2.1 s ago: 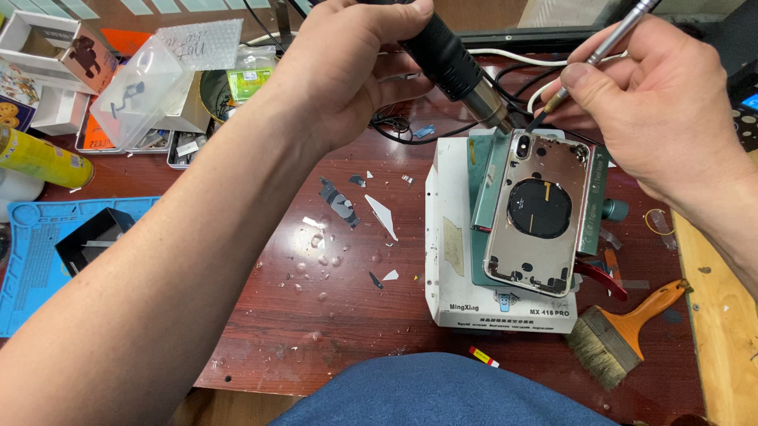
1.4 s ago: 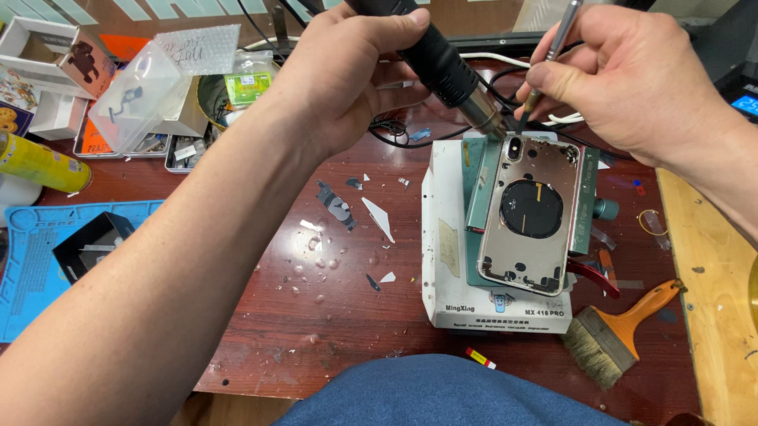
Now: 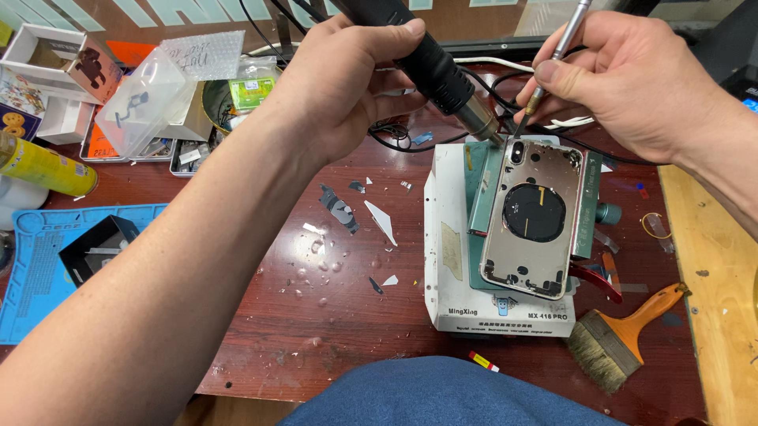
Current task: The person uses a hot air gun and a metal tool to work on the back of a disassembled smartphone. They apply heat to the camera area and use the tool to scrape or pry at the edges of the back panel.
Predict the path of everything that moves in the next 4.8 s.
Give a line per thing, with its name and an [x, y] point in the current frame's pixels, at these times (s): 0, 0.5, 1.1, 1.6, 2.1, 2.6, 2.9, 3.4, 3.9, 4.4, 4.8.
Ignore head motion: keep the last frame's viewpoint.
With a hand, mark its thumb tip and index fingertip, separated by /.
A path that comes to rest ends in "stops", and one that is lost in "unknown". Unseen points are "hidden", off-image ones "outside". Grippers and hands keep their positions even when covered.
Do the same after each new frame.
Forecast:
black hot air gun: [424, 59] [383, 71] [281, 118] [265, 115] [300, 58] [371, 55] [389, 62] [392, 58] [385, 58] [353, 64] [380, 63]
metal craft knife handle: [559, 53] [671, 34] [651, 64] [706, 99] [624, 53] [551, 49] [543, 53] [542, 59] [544, 67] [544, 59] [520, 62]
left hand: [413, 28]/[408, 35] [372, 53]/[372, 57] [302, 137]/[301, 130] [284, 137]/[286, 135] [315, 63]/[314, 63] [376, 42]/[370, 45] [393, 45]/[386, 48] [406, 54]/[395, 53] [397, 55]/[387, 54] [373, 69]/[367, 67] [394, 57]/[387, 61]
right hand: [542, 69]/[536, 63] [650, 56]/[646, 44] [601, 62]/[617, 57] [639, 140]/[669, 46] [626, 31]/[626, 21] [539, 45]/[533, 50] [532, 48]/[527, 56] [529, 59]/[525, 65] [534, 57]/[530, 69] [535, 48]/[528, 58] [508, 64]/[507, 75]

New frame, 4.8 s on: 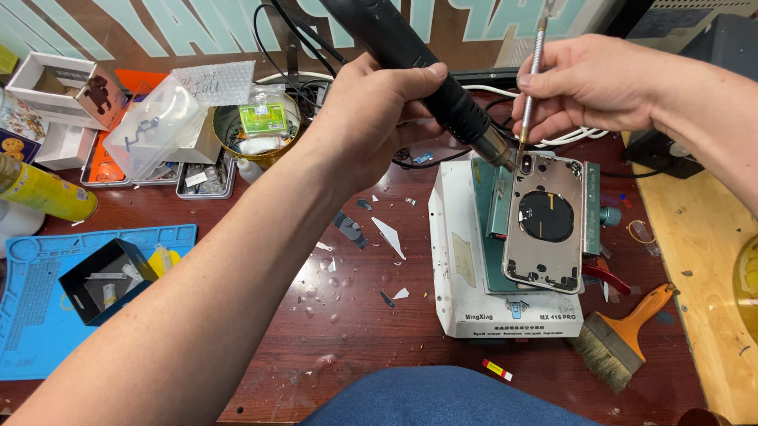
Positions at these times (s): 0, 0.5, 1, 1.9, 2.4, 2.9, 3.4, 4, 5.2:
black hot air gun: [424, 73] [419, 73] [368, 98] [356, 102] [367, 97] [357, 143] [692, 19] outside outside
metal craft knife handle: [533, 77] [542, 68] [558, 66] [542, 86] [637, 50] [482, 104] outside outside [417, 304]
left hand: [439, 68]/[429, 72] [437, 69]/[427, 74] [376, 88]/[375, 88] [372, 107]/[370, 105] [379, 129]/[382, 109] [346, 145]/[377, 129] unknown
right hand: [523, 79]/[521, 89] [534, 70]/[528, 75] [551, 58]/[546, 64] [536, 85]/[530, 89] [657, 21]/[637, 44] [472, 146]/[472, 98] [676, 125]/[745, 64] outside [444, 345]/[422, 303]

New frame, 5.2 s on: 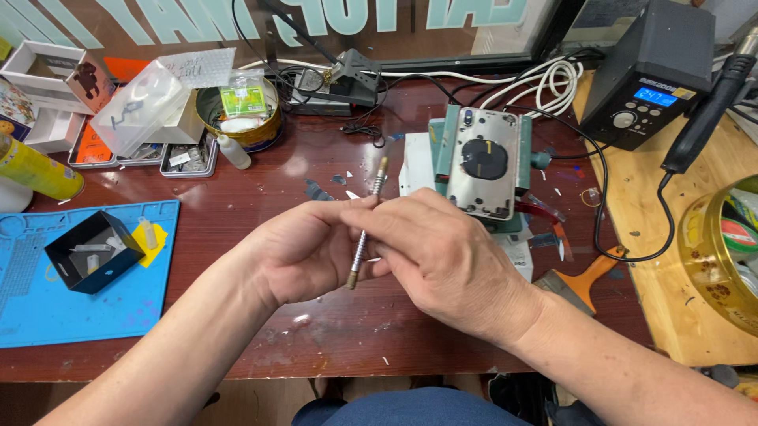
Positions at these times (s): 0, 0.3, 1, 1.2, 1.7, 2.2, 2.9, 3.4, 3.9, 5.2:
metal craft knife handle: [366, 225] [294, 217] [215, 220] [215, 221] [197, 249] [171, 254] [105, 253] [78, 287] [50, 324] [83, 272]
small flat metal blade: hidden hidden hidden hidden hidden hidden hidden hidden [139, 249] [61, 236]
left hand: [369, 196]/[388, 208] [296, 201]/[312, 210] [222, 197]/[240, 206] [229, 188]/[238, 201] [213, 211]/[217, 226] [166, 255]/[171, 264] [104, 256]/[108, 268] [98, 222]/[103, 247] [111, 262]/[111, 276] [75, 278]/[78, 270]
right hand: [386, 253]/[364, 212] [333, 186]/[329, 193] [258, 168]/[258, 169] [252, 162]/[252, 165] [239, 186]/[235, 192] [192, 231]/[194, 236] [100, 243]/[99, 249] [108, 216]/[111, 226] [212, 235]/[214, 242] [102, 280]/[119, 275]

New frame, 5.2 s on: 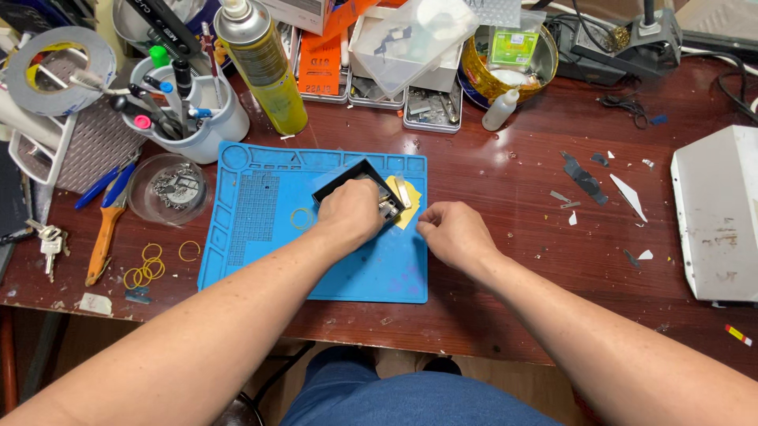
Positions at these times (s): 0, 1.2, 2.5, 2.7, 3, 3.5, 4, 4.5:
metal craft knife handle: [381, 209] [309, 187] [350, 197] [400, 172] [493, 170] [602, 204] [574, 200] [530, 203]
clear plastic blade case: hidden [347, 176] [407, 149] [449, 147] [562, 130] [696, 165] [664, 172] [615, 190]
left hand: [377, 214]/[371, 205] [344, 161]/[343, 163] [397, 160]/[399, 164] [444, 158]/[443, 160] [553, 149]/[547, 160] [716, 175]/[706, 161] [663, 172]/[650, 164] [603, 150]/[593, 147]
right hand: [418, 224]/[421, 220] [418, 191]/[417, 182] [414, 149]/[409, 140] [473, 131]/[458, 133] [583, 128]/[573, 131] [714, 169]/[697, 160] [692, 177]/[676, 167] [657, 167]/[645, 144]

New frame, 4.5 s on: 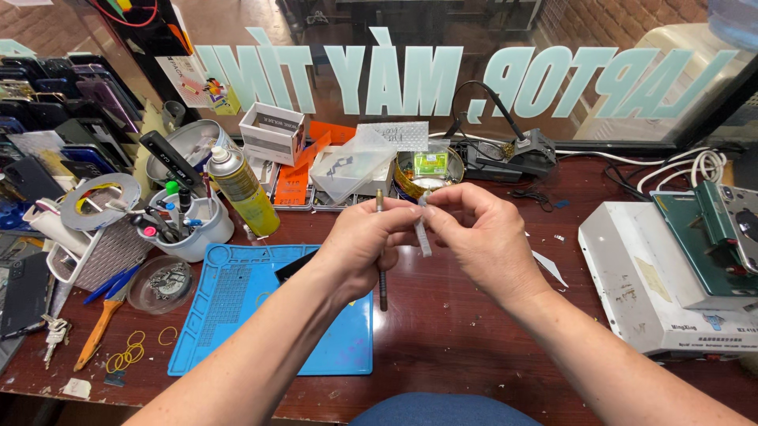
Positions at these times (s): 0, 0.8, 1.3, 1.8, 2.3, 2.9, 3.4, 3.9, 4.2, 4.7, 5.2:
metal craft knife handle: [381, 250] [359, 273] [355, 265] [357, 262] [341, 272] [256, 290] [253, 288] [290, 317] [308, 314] [319, 339] [299, 340]
clear plastic blade case: [423, 233] [400, 231] [410, 237] [401, 240] [387, 247] [322, 277] [327, 268] [372, 283] [406, 287] [434, 300] [435, 309]
left hand: [413, 211]/[415, 211] [386, 238]/[393, 229] [391, 236]/[395, 232] [391, 231]/[393, 240] [378, 250]/[376, 251] [285, 260]/[276, 257] [275, 258]/[271, 257] [323, 301]/[319, 294] [341, 294]/[338, 290] [342, 332]/[350, 329] [349, 323]/[353, 325]
right hand: [424, 214]/[424, 203] [399, 237]/[392, 225] [410, 248]/[408, 235] [414, 247]/[408, 246] [396, 265]/[391, 256] [323, 280]/[325, 280] [327, 272]/[330, 273] [373, 286]/[375, 287] [407, 290]/[407, 292] [435, 304]/[435, 306] [438, 312]/[437, 315]

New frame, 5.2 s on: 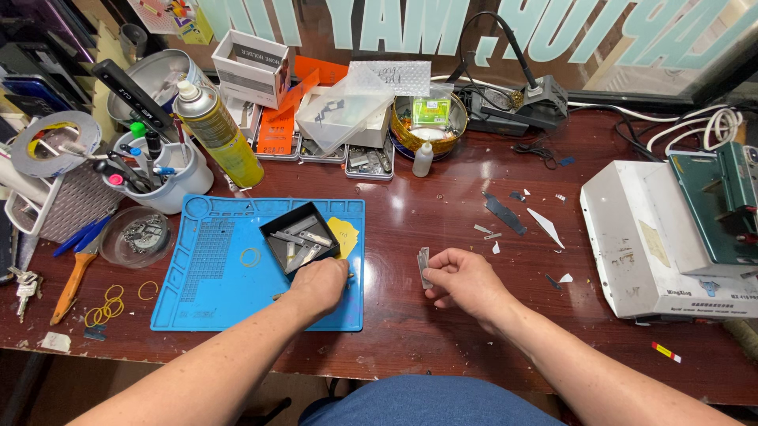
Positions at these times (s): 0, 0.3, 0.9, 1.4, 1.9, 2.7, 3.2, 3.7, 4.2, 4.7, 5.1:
metal craft knife handle: [282, 295] [302, 286] [345, 268] [385, 252] [386, 248] [380, 260] [379, 249] [387, 248] [390, 245] [388, 236] [384, 237]
clear plastic blade case: [424, 267] [423, 269] [428, 274] [421, 250] [428, 239] [415, 225] [423, 222] [427, 227] [427, 224] [425, 216] [421, 215]
small flat metal blade: [352, 276] [351, 275] [349, 274] [415, 238] [423, 239] [412, 239] [439, 196] [440, 199] [436, 207] hidden hidden
left hand: [335, 279]/[338, 280] [331, 281]/[335, 279] [331, 286]/[337, 280] [413, 245]/[408, 243] [416, 237]/[412, 234] [406, 207]/[406, 221] [423, 220]/[424, 218] [429, 221]/[431, 220] [432, 226]/[433, 216] [428, 218]/[431, 207] [424, 210]/[424, 204]
right hand: [426, 271]/[426, 273] [426, 273]/[424, 275] [428, 277]/[429, 277] [425, 246]/[413, 246] [430, 231]/[425, 237] [419, 231]/[417, 235] [452, 191]/[449, 194] [450, 189]/[449, 195] [441, 199]/[439, 203] [440, 196]/[435, 185] [435, 204]/[425, 192]

